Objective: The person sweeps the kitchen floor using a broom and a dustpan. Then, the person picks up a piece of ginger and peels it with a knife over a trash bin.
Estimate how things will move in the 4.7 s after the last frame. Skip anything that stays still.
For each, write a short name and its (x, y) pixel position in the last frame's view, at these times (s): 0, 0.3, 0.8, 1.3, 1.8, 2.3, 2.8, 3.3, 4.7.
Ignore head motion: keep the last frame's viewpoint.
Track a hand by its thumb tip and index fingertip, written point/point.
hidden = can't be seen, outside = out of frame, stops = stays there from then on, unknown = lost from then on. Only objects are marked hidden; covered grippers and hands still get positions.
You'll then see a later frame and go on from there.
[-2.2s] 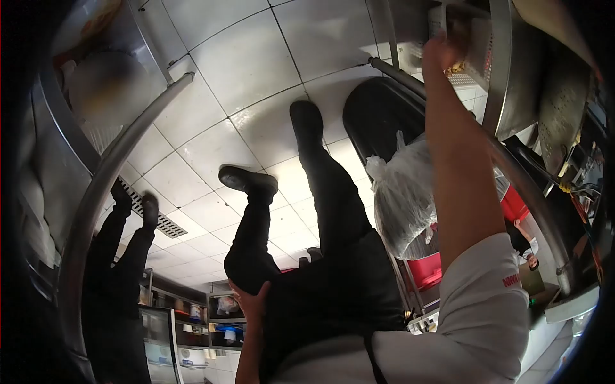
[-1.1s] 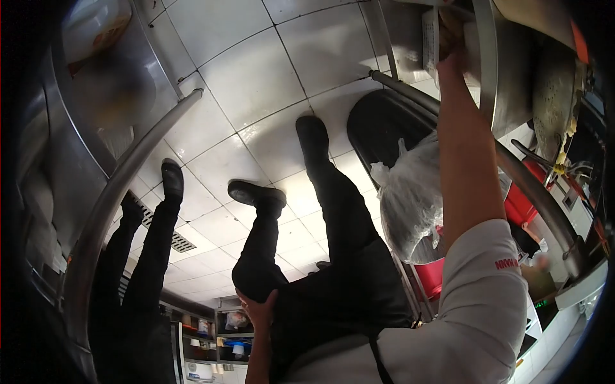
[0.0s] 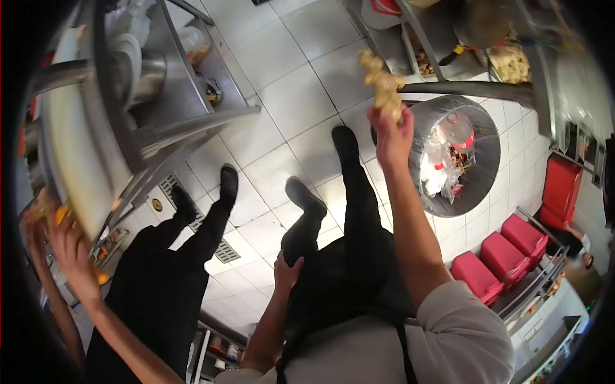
large branched ginger root: (382, 84) (383, 220) (441, 284) (518, 279) (569, 213) (573, 148) (592, 136) (593, 138) hidden
left hand: (305, 260)/(281, 250) (330, 278)/(327, 247) (443, 297)/(442, 286) (516, 288)/(511, 283) (570, 221)/(563, 216) (579, 157)/(572, 155) (597, 147)/(591, 142) (596, 153)/(590, 152) (593, 164)/(589, 161)
right hand: (387, 111)/(396, 103) (382, 278)/(412, 243) (468, 303)/(472, 287) (522, 284)/(516, 279) (573, 218)/(565, 218) unknown

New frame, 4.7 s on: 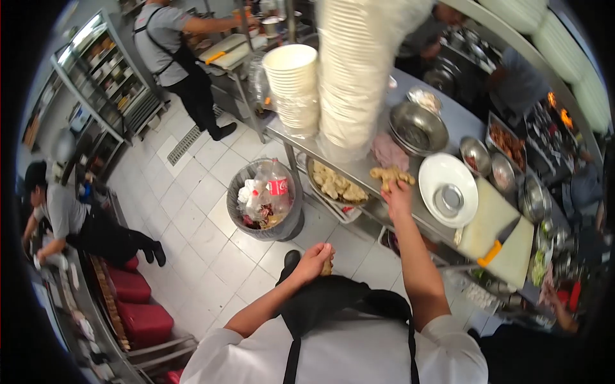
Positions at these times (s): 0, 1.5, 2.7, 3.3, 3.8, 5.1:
small ginger piece: (327, 265) (259, 274) (235, 199) (222, 183) (228, 184) (229, 198)
chef's knife with orange handle: (499, 242) (371, 267) (233, 192) (213, 192) (221, 186) (230, 180)
left hand: (329, 244)/(334, 254) (245, 262)/(253, 267) (224, 188)/(238, 190) (211, 172)/(228, 177) (220, 176)/(233, 180) (223, 185)/(235, 188)
right hand: (390, 179)/(394, 178) (342, 280)/(347, 266) (237, 204)/(242, 203) (213, 199)/(224, 185) (220, 193)/(231, 181) (230, 190)/(238, 182)

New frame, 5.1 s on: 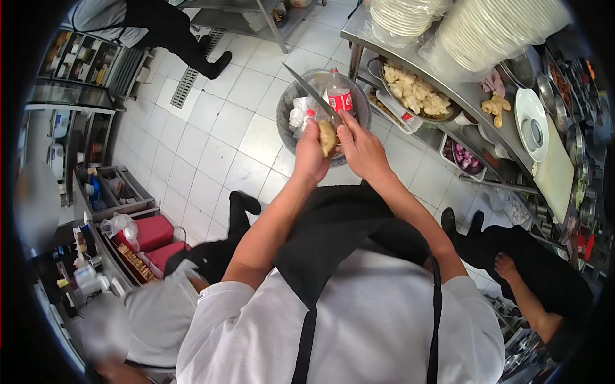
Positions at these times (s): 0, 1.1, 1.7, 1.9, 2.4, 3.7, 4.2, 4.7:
small ginger piece: (327, 138) (326, 141) (329, 149) (311, 130) (294, 116) (306, 122) stops
chef's knife with orange handle: (332, 113) (329, 111) (325, 111) (322, 106) (311, 137) (314, 133) (312, 127) (313, 133)
left hand: (311, 121)/(332, 122) (312, 124)/(331, 128) (321, 124)/(337, 131) (295, 114)/(316, 118) (273, 108)/(295, 108) (291, 115)/(310, 112) (287, 116)/(308, 114) (294, 118)/(314, 118)
right hand: (342, 130)/(342, 114) (340, 128)/(341, 116) (335, 126)/(337, 111) (336, 123)/(337, 112) (315, 147)/(320, 123) (321, 142)/(326, 120) (324, 139)/(326, 117) (318, 139)/(322, 117)

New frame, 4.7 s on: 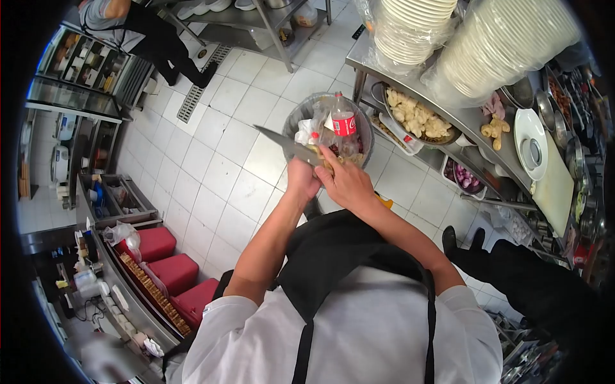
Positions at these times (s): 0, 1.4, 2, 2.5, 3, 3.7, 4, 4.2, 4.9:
small ginger piece: (312, 154) (315, 167) (328, 183) (301, 156) (301, 152) (307, 155) (300, 147) (302, 148) (310, 149)
chef's knife with orange handle: (318, 161) (324, 148) (324, 145) (312, 174) (312, 171) (314, 163) (314, 167) (317, 168) (315, 162)
left hand: (299, 145)/(319, 145) (303, 149)/(320, 153) (317, 157)/(330, 166) (286, 147)/(305, 150) (284, 145)/(305, 148) (291, 146)/(309, 146) (281, 140)/(303, 144) (286, 141)/(306, 146) (297, 140)/(318, 142)
right hand: (323, 168)/(327, 146) (332, 159)/(334, 142) (330, 157)/(332, 141) (315, 182)/(317, 156) (318, 181)/(320, 155) (325, 172)/(327, 152) (322, 177)/(326, 156) (322, 176)/(327, 153) (326, 173)/(328, 150)

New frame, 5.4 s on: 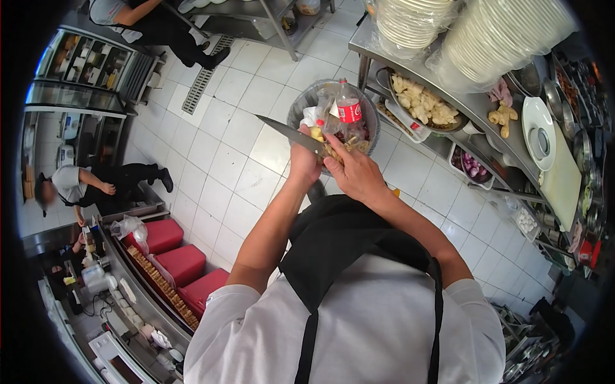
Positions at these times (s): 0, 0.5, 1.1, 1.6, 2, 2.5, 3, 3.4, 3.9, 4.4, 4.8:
small ginger piece: (317, 136) (318, 148) (324, 142) (316, 138) (326, 151) (320, 146) (318, 147) (331, 155) (312, 140) (315, 138) (321, 138)
chef's knife with orange handle: (322, 149) (324, 134) (320, 139) (318, 150) (331, 121) (322, 142) (323, 143) (328, 124) (326, 160) (329, 159) (334, 153)
left hand: (301, 126)/(320, 127) (307, 131)/(324, 134) (309, 133)/(324, 133) (303, 131)/(320, 131) (312, 134)/(331, 133) (310, 129)/(324, 131) (306, 130)/(322, 130) (320, 138)/(333, 138) (301, 128)/(318, 130) (302, 127)/(320, 130) (314, 128)/(332, 130)
right hand: (330, 159)/(332, 136) (336, 147)/(337, 128) (327, 149)/(332, 128) (325, 160)/(329, 135) (338, 136)/(338, 120) (330, 153)/(333, 129) (333, 153)/(334, 131) (335, 139)/(338, 122) (331, 169)/(333, 145) (332, 168)/(334, 144) (337, 160)/(341, 137)

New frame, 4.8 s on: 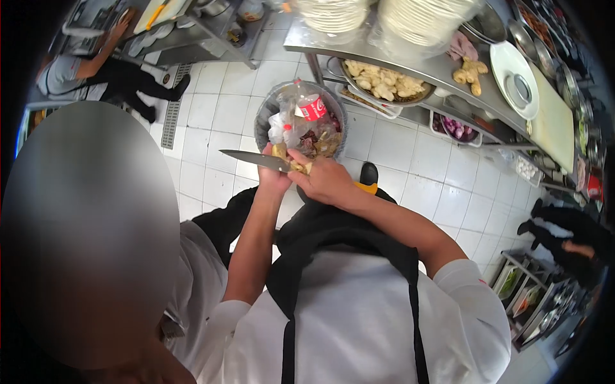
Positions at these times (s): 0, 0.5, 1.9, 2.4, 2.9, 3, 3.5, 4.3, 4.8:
small ginger piece: (280, 152) (285, 141) (294, 170) (269, 157) (258, 159) (257, 158) (262, 156) (255, 157) (272, 168)
chef's knife with orange handle: (291, 167) (305, 156) (280, 142) (272, 168) (268, 173) (267, 180) (268, 173) (268, 173) (272, 155)
left hand: (270, 144)/(288, 141) (270, 134)/(290, 132) (274, 154)/(292, 147) (254, 154)/(271, 150) (244, 153)/(258, 149) (244, 152)/(257, 147) (250, 153)/(263, 147) (241, 154)/(255, 150) (255, 154)/(267, 151)
right hand: (294, 173)/(295, 148) (309, 162)/(310, 140) (283, 152)/(286, 133) (277, 176)/(278, 149) (276, 180)/(276, 158) (276, 186)/(275, 163) (275, 180)/(275, 156) (274, 179)/(273, 159) (277, 164)/(280, 146)

